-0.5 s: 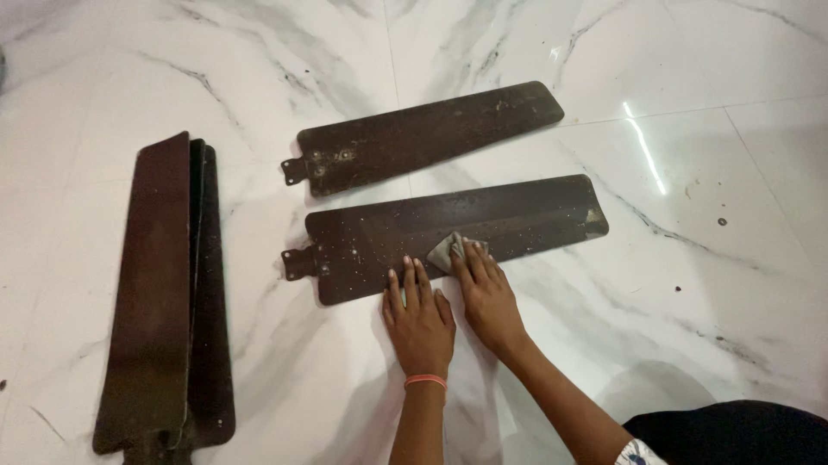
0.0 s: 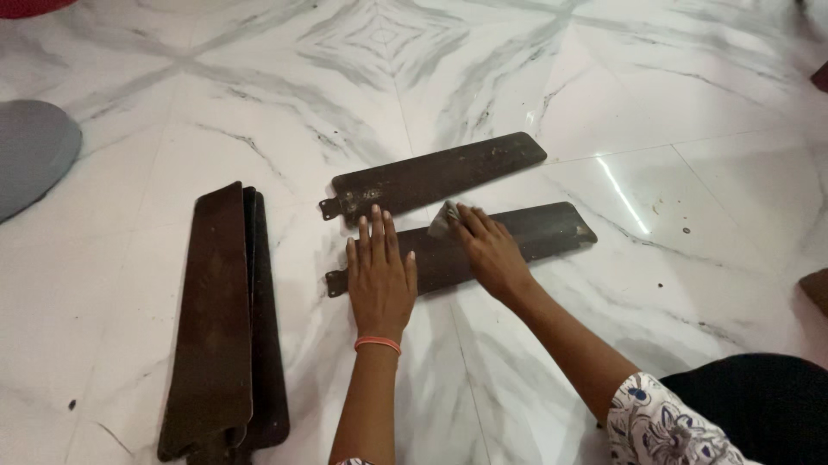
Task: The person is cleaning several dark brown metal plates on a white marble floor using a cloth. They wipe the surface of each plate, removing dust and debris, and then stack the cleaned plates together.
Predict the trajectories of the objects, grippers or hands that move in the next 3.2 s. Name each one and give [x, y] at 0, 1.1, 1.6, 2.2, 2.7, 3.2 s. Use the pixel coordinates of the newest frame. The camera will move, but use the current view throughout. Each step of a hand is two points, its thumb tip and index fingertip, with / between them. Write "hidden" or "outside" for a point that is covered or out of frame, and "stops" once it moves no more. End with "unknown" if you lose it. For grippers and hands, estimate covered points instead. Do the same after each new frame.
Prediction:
small grey cloth: [448, 220] [410, 112] [447, 232] [436, 236] [442, 269] [469, 265]
left hand: [410, 251]/[384, 213] [409, 179]/[380, 123] [387, 223]/[383, 172] [354, 232]/[376, 183] [380, 215]/[397, 175] [405, 315]/[406, 260]
right hand: [481, 245]/[456, 213] [449, 139]/[419, 102] [468, 250]/[452, 224] [468, 257]/[441, 233] [464, 283]/[444, 261] [496, 282]/[474, 262]

